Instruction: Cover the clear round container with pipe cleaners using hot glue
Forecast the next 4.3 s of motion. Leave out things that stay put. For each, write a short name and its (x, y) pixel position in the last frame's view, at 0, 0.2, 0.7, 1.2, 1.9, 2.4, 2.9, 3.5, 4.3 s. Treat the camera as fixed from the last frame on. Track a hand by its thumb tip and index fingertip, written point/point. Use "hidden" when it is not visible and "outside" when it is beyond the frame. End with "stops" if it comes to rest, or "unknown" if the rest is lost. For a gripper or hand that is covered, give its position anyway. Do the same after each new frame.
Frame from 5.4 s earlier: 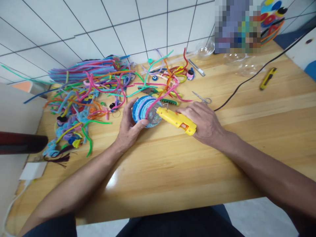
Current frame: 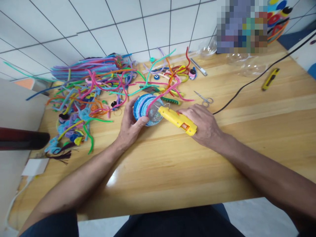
yellow hot glue gun: (178, 120) (178, 120) (174, 124) (178, 124) (187, 125) (187, 122) (187, 119) (187, 122) (188, 122)
left hand: (146, 121)/(139, 98) (146, 120)/(139, 98) (146, 121)/(139, 97) (151, 122)/(141, 98) (154, 122)/(144, 97) stops
right hand: (178, 121)/(174, 115) (178, 121)/(174, 115) (175, 126)/(172, 118) (180, 123)/(173, 118) (184, 126)/(181, 121) (185, 122)/(180, 118) (186, 121)/(180, 117) (187, 121)/(181, 118) (186, 123)/(181, 119)

